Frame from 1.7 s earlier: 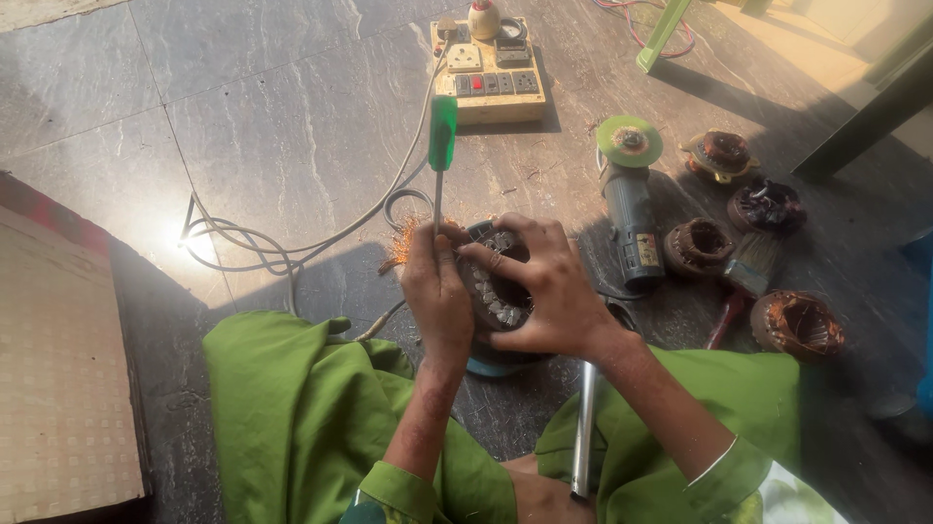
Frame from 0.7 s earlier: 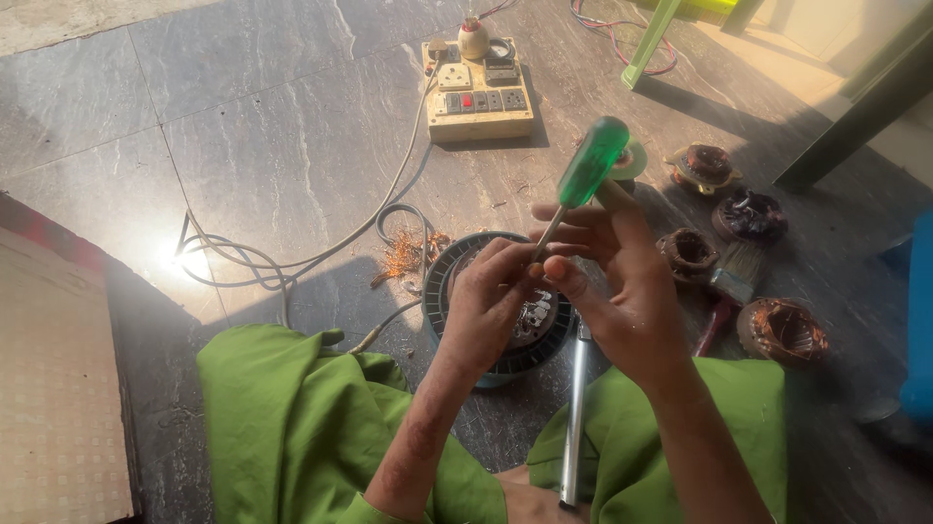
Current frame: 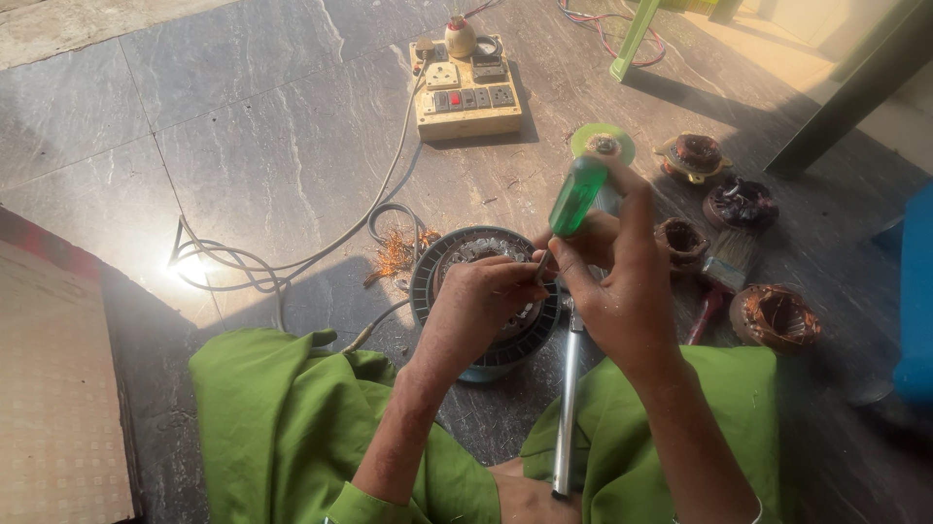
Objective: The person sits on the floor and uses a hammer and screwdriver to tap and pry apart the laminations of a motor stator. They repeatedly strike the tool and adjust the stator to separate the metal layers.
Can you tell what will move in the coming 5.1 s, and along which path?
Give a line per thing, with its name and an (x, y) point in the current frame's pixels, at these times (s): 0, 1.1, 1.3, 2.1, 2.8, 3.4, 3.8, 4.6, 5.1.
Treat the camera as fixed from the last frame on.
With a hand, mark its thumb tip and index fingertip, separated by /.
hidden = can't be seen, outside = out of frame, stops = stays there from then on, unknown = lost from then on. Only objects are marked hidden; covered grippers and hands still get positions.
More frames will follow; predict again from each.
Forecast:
green-handled screwdriver: (558, 236) (549, 258) (550, 253) (547, 247) (548, 257) (557, 260) (560, 266) (569, 269) (543, 292)
claw hammer with steel handle: (570, 386) (569, 392) (579, 384) (871, 138) (818, 157) (842, 165) (855, 162) (771, 240) (680, 397)
left hand: (538, 292)/(548, 265) (536, 304)/(542, 288) (538, 299)/(543, 280) (534, 288)/(542, 275) (538, 294)/(548, 283) (545, 300)/(555, 285) (549, 302)/(559, 287) (553, 309)/(564, 294) (539, 321)/(546, 302)
right hand: (561, 238)/(596, 157) (548, 338)/(584, 320) (564, 319)/(559, 332) (802, 174)/(833, 41) (771, 222)/(774, 97) (710, 267)/(696, 165) (714, 256)/(708, 146) (734, 259)/(755, 141) (666, 338)/(674, 294)

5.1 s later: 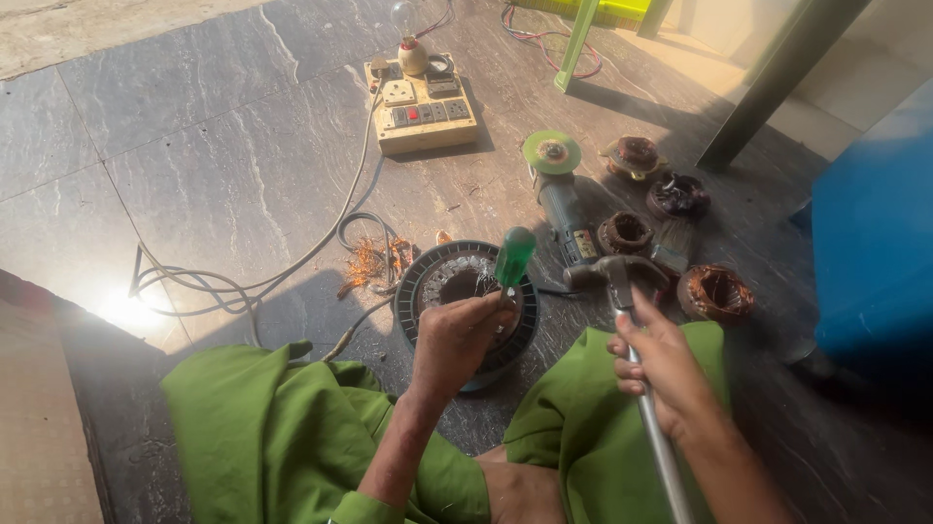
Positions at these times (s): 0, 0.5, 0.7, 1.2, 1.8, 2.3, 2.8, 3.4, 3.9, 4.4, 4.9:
green-handled screwdriver: (509, 285) (476, 305) (523, 328) (542, 313) (624, 301) (568, 380) (574, 392) (597, 433) (679, 425) (566, 317) (661, 372)
claw hammer with steel handle: (639, 371) (535, 380) (533, 400) stops
rusty stator with cut dark windings: (465, 298) (465, 298) (465, 298) (486, 317) (485, 332) (489, 330) (416, 323) (481, 351) (534, 399) (497, 355) (467, 319)
left hand: (507, 313)/(512, 295) (488, 333)/(494, 315) (525, 349)/(523, 334) (506, 302)/(512, 275) (519, 302)/(521, 280) (482, 321)/(474, 284) (359, 309)/(360, 273) (438, 329)/(460, 293) (491, 336)/(530, 320) (440, 312)/(457, 277) (456, 311)/(429, 242)
right hand: (622, 320)/(626, 280) (531, 323)/(551, 289) (580, 318)/(553, 268) (572, 288)/(564, 329) (749, 185)/(725, 298) (533, 372)/(541, 325) (522, 383)/(521, 330) (547, 435)/(545, 372) (625, 387)/(611, 377) (515, 303)/(513, 303) (770, 339)/(692, 334)

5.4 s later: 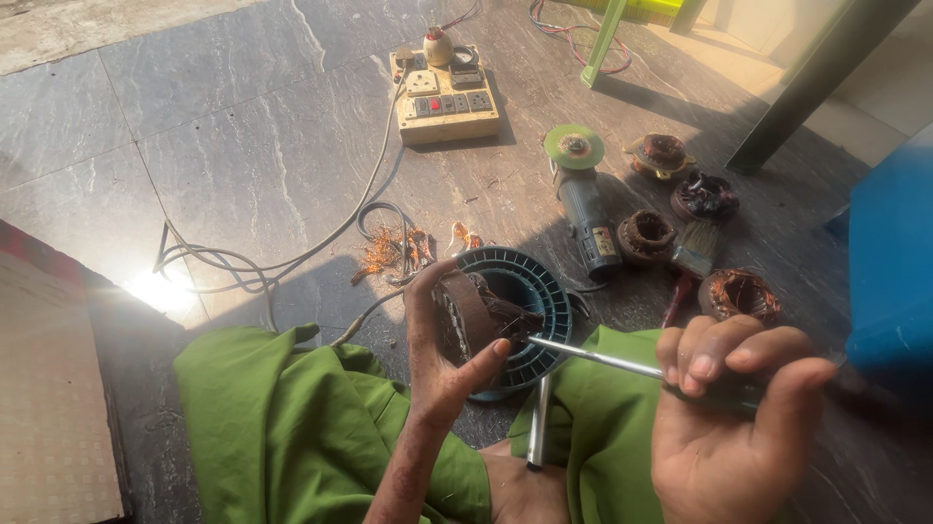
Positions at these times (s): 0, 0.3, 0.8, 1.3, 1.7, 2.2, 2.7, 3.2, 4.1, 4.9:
green-handled screwdriver: (649, 371) (659, 379) (643, 362) (616, 312) (574, 303) (546, 381) (611, 345) (594, 332) (558, 415) (593, 480)
rusty stator with cut dark windings: (477, 314) (474, 313) (482, 311) (538, 347) (526, 350) (491, 314) (525, 318) (494, 327) (501, 329) (503, 317)
left hand: (504, 346)/(447, 263) (502, 327)/(447, 257) (516, 329)/(465, 258) (571, 393)/(554, 295) (549, 398)/(537, 294) (518, 351)/(495, 264) (551, 346)/(536, 265) (518, 317)/(500, 321) (508, 293)/(500, 315) (504, 270)/(500, 290)
right hand: (833, 386)/(736, 395) (860, 412)/(749, 406) (841, 415)/(738, 394) (598, 273)/(600, 312) (586, 211)/(569, 265) (517, 448)/(553, 448) (691, 288)/(651, 323) (679, 257)/(642, 292) (542, 425)/(538, 383) (602, 503)/(587, 460)

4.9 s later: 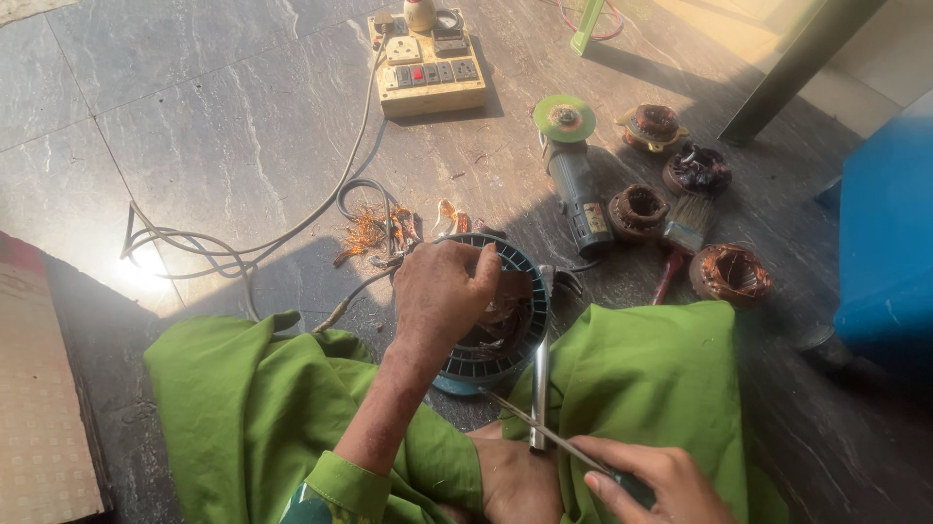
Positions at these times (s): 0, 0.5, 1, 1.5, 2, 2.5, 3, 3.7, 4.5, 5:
green-handled screwdriver: (583, 457) (579, 356) (599, 335) (590, 343) (597, 382) (572, 423) (601, 385) (609, 381) (740, 427) (602, 407)
rusty stator with cut dark windings: (491, 298) (490, 301) (510, 323) (514, 327) (510, 325) (504, 337) (512, 330) (522, 339) (509, 326) (488, 336)
left hand: (492, 250)/(488, 270) (488, 264)/(482, 276) (510, 305)/(498, 318) (505, 310)/(497, 326) (495, 292)/(483, 318) (480, 296)/(480, 320) (496, 295)/(483, 318) (526, 317)/(503, 331) (464, 266)/(479, 295) (469, 294)/(468, 325)
right hand: (592, 480)/(577, 437) (604, 400)/(571, 342) (623, 354)/(575, 341) (625, 363)/(565, 341) (599, 406)/(569, 374) (571, 439)/(559, 439) (643, 433)/(587, 381) (602, 415)/(573, 370) (718, 460)/(719, 406) (628, 434)/(612, 393)

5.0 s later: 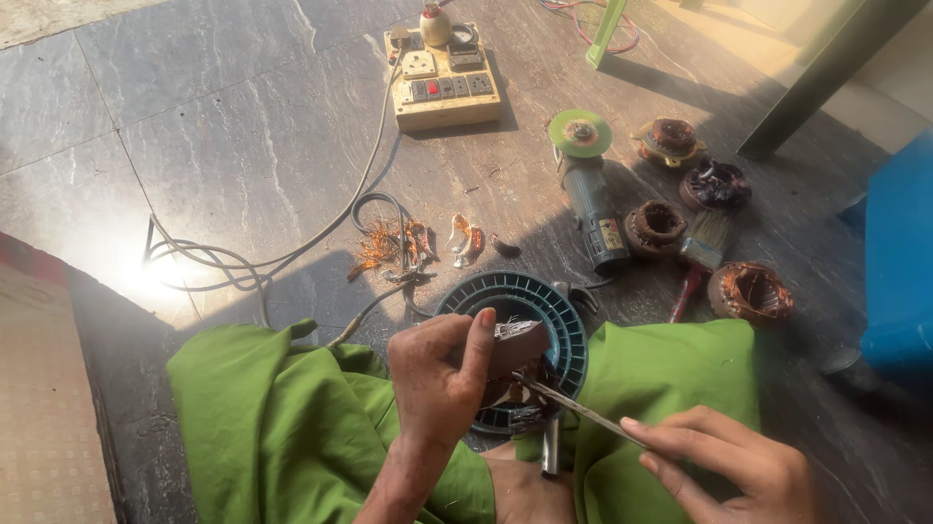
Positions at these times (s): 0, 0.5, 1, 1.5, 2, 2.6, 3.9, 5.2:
green-handled screwdriver: (620, 431) (628, 499) (623, 462) (612, 440) (623, 462) (623, 429) (677, 360) (530, 349)
rusty stator with cut dark windings: (503, 357) (514, 410) (517, 418) (520, 405) (524, 408) (495, 370) (484, 416) (464, 285)
left hand: (485, 314)/(482, 345) (546, 443)/(516, 463) (531, 460)/(514, 466) (507, 393)/(488, 411) (512, 343)/(488, 378) (463, 309)/(471, 329) (415, 399)/(443, 325) (504, 298)/(432, 228)
right hand: (646, 460)/(630, 417) outside/(615, 484) (646, 492)/(600, 471) (634, 473)/(591, 439) (615, 506)/(589, 450) (654, 473)/(609, 410) (662, 395)/(658, 344) (515, 346)/(523, 330)

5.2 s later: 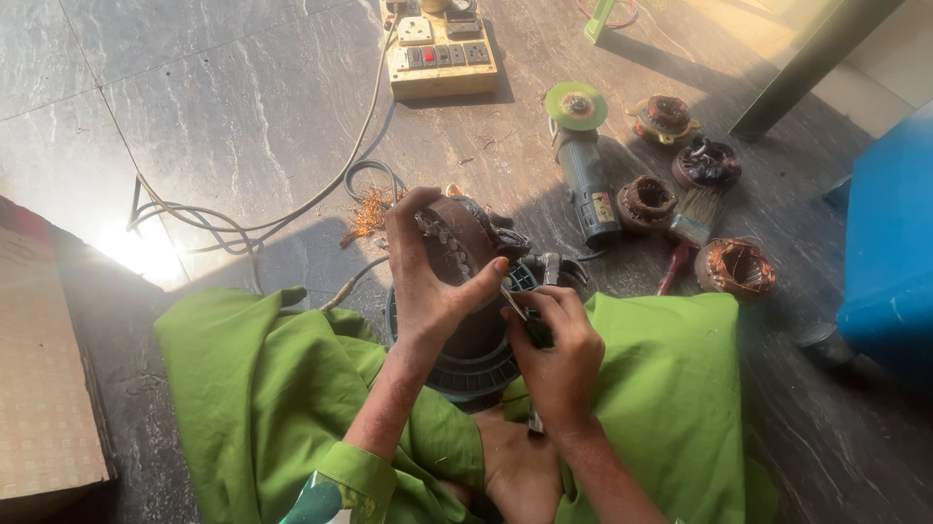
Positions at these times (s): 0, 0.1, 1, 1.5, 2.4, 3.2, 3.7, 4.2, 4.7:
green-handled screwdriver: (522, 316) (512, 309) (533, 294) (538, 315) (573, 273) (567, 386) (564, 306) (556, 284) (553, 266)
rusty stator with cut dark windings: (459, 250) (450, 242) (458, 241) (464, 254) (475, 267) (472, 270) (468, 277) (475, 290) (479, 292)
left hand: (498, 264)/(428, 193) (487, 252)/(421, 184) (478, 222)/(421, 182) (491, 247)/(436, 200) (505, 310)/(456, 212) (508, 311)/(444, 211) (501, 320)/(446, 218) (508, 339)/(470, 234) (507, 349)/(471, 238)
right hand: (507, 313)/(516, 297) (506, 305)/(513, 293) (526, 291)/(531, 277) (523, 314)/(529, 300) (575, 278)/(574, 266) (563, 397)/(555, 375) (558, 312)/(556, 302) (554, 299)/(557, 284) (535, 283)/(559, 248)

